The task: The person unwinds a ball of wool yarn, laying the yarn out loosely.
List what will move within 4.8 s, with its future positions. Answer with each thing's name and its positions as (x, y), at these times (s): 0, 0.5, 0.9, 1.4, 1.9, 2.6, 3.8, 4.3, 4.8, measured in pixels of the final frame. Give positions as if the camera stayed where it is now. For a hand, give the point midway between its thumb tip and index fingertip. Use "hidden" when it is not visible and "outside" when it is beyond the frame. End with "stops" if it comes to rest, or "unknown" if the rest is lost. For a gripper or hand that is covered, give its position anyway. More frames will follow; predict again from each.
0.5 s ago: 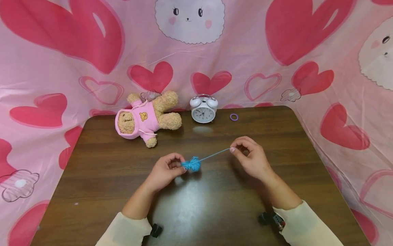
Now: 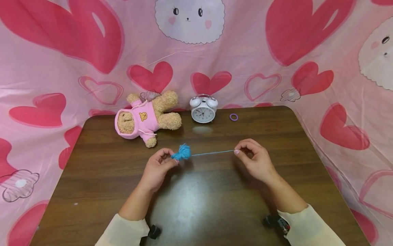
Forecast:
blue ball of yarn: (183, 152) (184, 174) (180, 164) (173, 165) (168, 159) (158, 159) (152, 156) (148, 172) (150, 162)
left hand: (176, 160) (174, 174) (170, 169) (164, 168) (159, 165) (149, 165) (142, 163) (138, 174) (139, 166)
right hand: (237, 152) (240, 150) (243, 149) (250, 149) (254, 148) (263, 146) (275, 146) (284, 145) (287, 146)

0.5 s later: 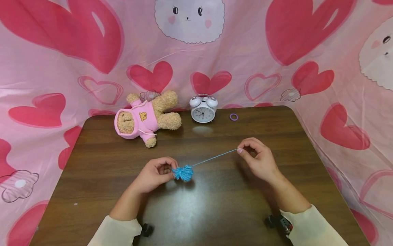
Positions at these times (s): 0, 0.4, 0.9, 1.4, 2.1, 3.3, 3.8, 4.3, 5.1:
blue ball of yarn: (184, 174) (180, 164) (173, 165) (168, 159) (158, 159) (152, 156) (148, 172) (150, 163) (145, 170)
left hand: (174, 174) (170, 169) (164, 168) (159, 165) (148, 165) (142, 163) (137, 174) (139, 166) (133, 172)
right hand: (240, 150) (243, 149) (250, 149) (254, 148) (264, 146) (275, 145) (284, 145) (287, 146) (299, 143)

